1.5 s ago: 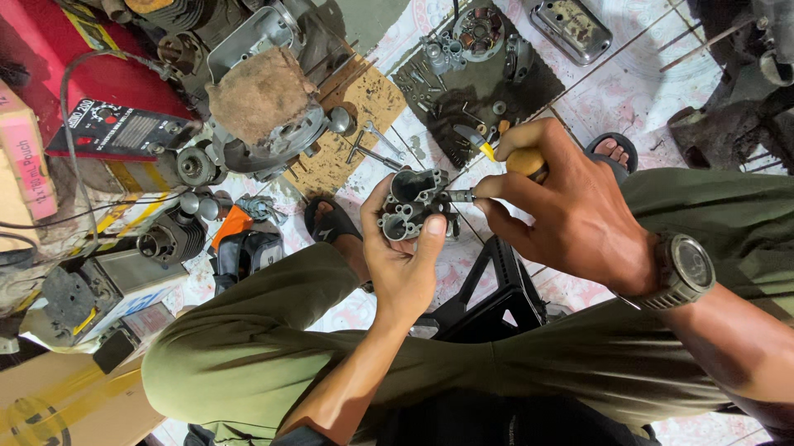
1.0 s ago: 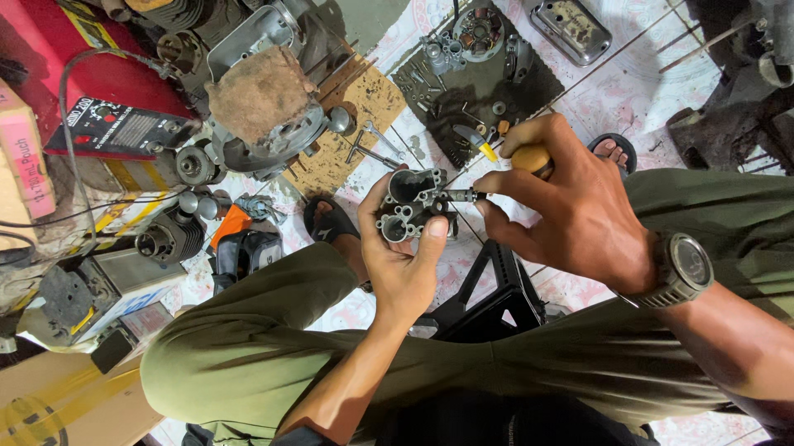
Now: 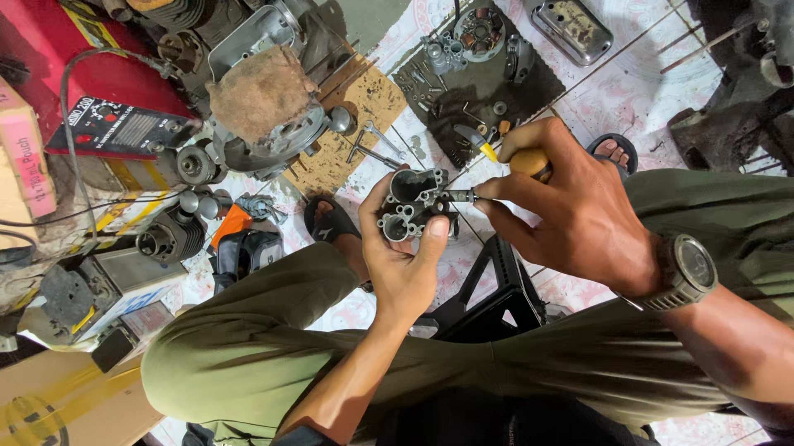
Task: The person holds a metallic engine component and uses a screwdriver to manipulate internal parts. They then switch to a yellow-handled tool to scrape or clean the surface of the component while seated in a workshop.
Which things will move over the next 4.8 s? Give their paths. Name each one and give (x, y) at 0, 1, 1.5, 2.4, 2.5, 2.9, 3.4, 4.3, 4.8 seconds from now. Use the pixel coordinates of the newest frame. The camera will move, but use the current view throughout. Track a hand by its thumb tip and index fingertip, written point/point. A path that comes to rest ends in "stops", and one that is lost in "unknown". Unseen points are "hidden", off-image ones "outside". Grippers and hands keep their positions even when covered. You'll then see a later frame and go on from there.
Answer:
grey metal carburetor body: (414, 204) (412, 205) (413, 205) (414, 205) (414, 205) (415, 205) (414, 205) (399, 197) (414, 207)
screwdriver with orange and black handle: (528, 162) (522, 164) (526, 163) (524, 163) (524, 162) (520, 163) (517, 164) (540, 155) (553, 152)
black-knobbed adjusting screw with spring: (469, 195) (467, 194) (467, 194) (468, 195) (468, 195) (468, 195) (469, 198) (480, 191) (483, 201)
left hand: (439, 222)/(391, 180) (437, 220)/(390, 179) (439, 220)/(390, 178) (439, 220)/(390, 179) (440, 221)/(391, 180) (438, 220)/(391, 179) (438, 221)/(392, 178) (404, 209)/(373, 174) (394, 212)/(399, 173)
right hand: (484, 196)/(487, 186) (480, 197)/(485, 187) (482, 198)/(484, 182) (483, 198)/(488, 187) (485, 197)/(489, 190) (487, 195)/(488, 188) (476, 211)/(479, 182) (488, 207)/(492, 177) (499, 222)/(492, 181)

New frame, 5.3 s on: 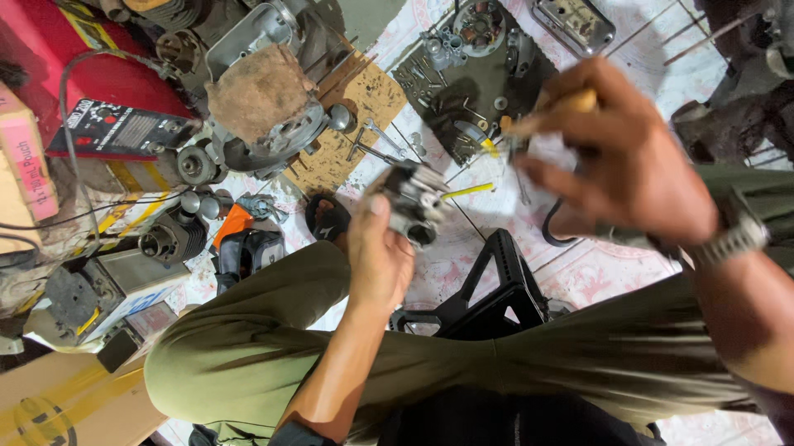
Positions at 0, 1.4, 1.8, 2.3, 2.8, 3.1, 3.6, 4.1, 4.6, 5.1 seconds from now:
grey metal carburetor body: (412, 202) (396, 179) (410, 180) (413, 160) (399, 170) (380, 202) (369, 226) (376, 195) (399, 194) (403, 189)
screwdriver with orange and black handle: (568, 107) (540, 141) (546, 147) (531, 152) stops
yellow toothbrush: (468, 191) (468, 191) (468, 191) (463, 179) (453, 153) (440, 117) hidden (490, 167) (478, 201) (486, 205)
left hand: (383, 203)/(398, 178) (383, 188)/(369, 163) (380, 180)/(386, 147) (422, 189)/(356, 123) (413, 213)/(343, 133) (410, 252)/(336, 170) (386, 271)/(320, 188) (395, 223)/(344, 158) (416, 220)/(379, 165) (422, 214)/(388, 163)
right hand: (517, 169)/(521, 129) (526, 165)/(535, 142) (527, 157)/(536, 140) (469, 189)/(474, 171) (476, 205)/(472, 192) (486, 139)/(471, 120) (533, 162)/(530, 132) (488, 168)/(489, 166) (483, 196)/(484, 198) (538, 172)/(532, 160)

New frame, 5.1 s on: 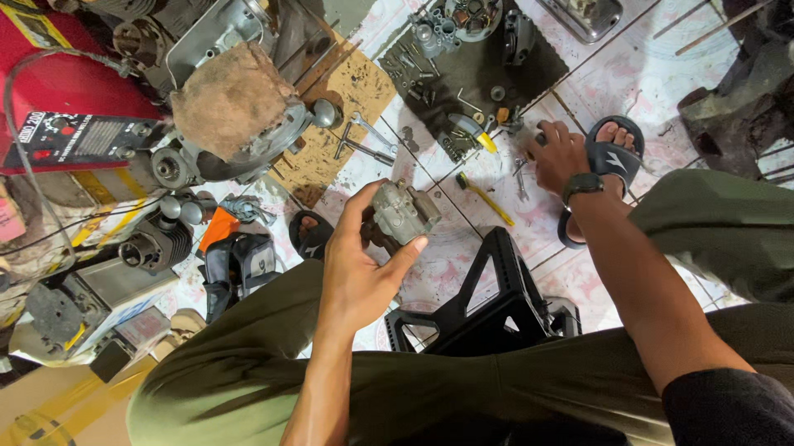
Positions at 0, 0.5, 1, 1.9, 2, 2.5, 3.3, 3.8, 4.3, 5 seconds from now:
grey metal carburetor body: (402, 213) (398, 219) (376, 288) (378, 295) (370, 296) (416, 305) (420, 320) (404, 326) (408, 318) (417, 327)
screwdriver with orange and black handle: (531, 149) (529, 134) (478, 227) (476, 255) (478, 242) (477, 268) (503, 259) (508, 270) (516, 264) (501, 287)
left hand: (424, 241)/(383, 184) (416, 241)/(374, 182) (360, 302)/(355, 208) (343, 312)/(380, 217) (336, 315)/(371, 217) (379, 330)/(424, 234) (392, 349)/(429, 243) (387, 358)/(411, 250) (417, 353)/(421, 256) (438, 359)/(442, 269)
right hand: (539, 163)/(533, 151) (529, 146)/(534, 124) (464, 202)/(456, 177) (462, 233)/(452, 217) (472, 225)/(460, 213) (445, 252)/(445, 226) (453, 219)/(455, 186) (489, 229)/(489, 195) (491, 224)/(499, 204) (482, 261)/(486, 243)

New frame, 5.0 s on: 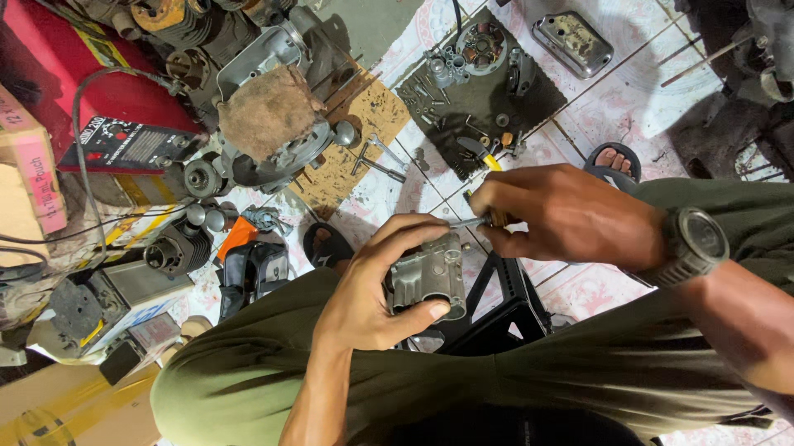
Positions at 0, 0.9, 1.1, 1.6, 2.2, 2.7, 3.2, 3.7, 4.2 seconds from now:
grey metal carburetor body: (428, 278) (427, 274) (426, 276) (427, 276) (426, 275) (410, 269) (407, 268) (418, 256) (391, 259)
screwdriver with orange and black handle: (496, 217) (494, 209) (495, 208) (490, 216) (509, 190) (517, 166) (513, 200) (520, 198) (520, 208)
left hand: (445, 302)/(450, 232) (434, 290)/(437, 220) (435, 291)/(439, 222) (443, 294)/(442, 221) (446, 312)/(433, 220) (393, 246)/(432, 234) (387, 251)/(451, 241) (394, 261)/(409, 211) (388, 282)/(389, 212)
right hand: (484, 236)/(487, 218) (476, 226)/(471, 224) (478, 229)/(482, 226) (473, 236)/(476, 225) (499, 214)/(484, 183) (520, 176)/(502, 152) (510, 216)/(488, 189) (522, 221)/(496, 170) (519, 229)/(492, 201)

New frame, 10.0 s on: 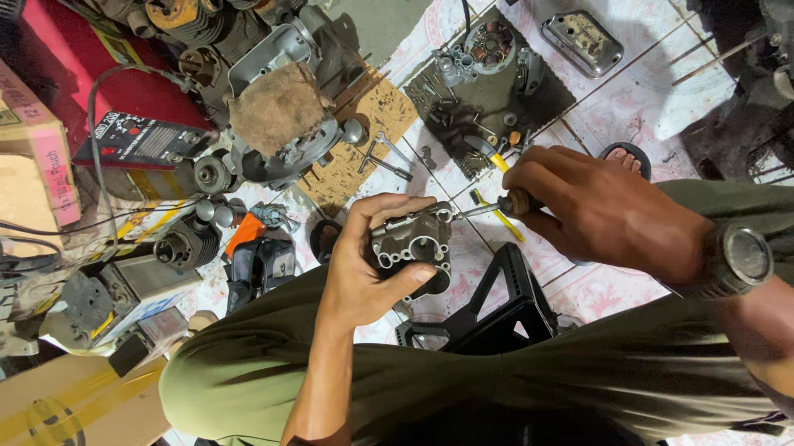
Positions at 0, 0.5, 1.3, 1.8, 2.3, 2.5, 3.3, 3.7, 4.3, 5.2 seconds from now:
grey metal carburetor body: (411, 248) (413, 247) (417, 247) (424, 247) (434, 247) (434, 248) (413, 220) (405, 210) (399, 216) (413, 217)
left hand: (431, 271)/(406, 204) (434, 269)/(408, 201) (436, 267)/(411, 203) (440, 262)/(420, 202) (445, 259)/(426, 200) (444, 262)/(427, 200) (402, 217)/(387, 183) (394, 206)/(385, 182) (390, 211)/(386, 188) (387, 218)/(388, 190)
right hand: (515, 211)/(515, 189) (510, 227)/(507, 183) (522, 204)/(520, 189) (520, 223)/(476, 204) (490, 233)/(497, 212) (492, 232)/(482, 209) (527, 133)/(521, 125) (502, 163)/(503, 153) (485, 170)/(486, 159) (493, 205)/(496, 187)

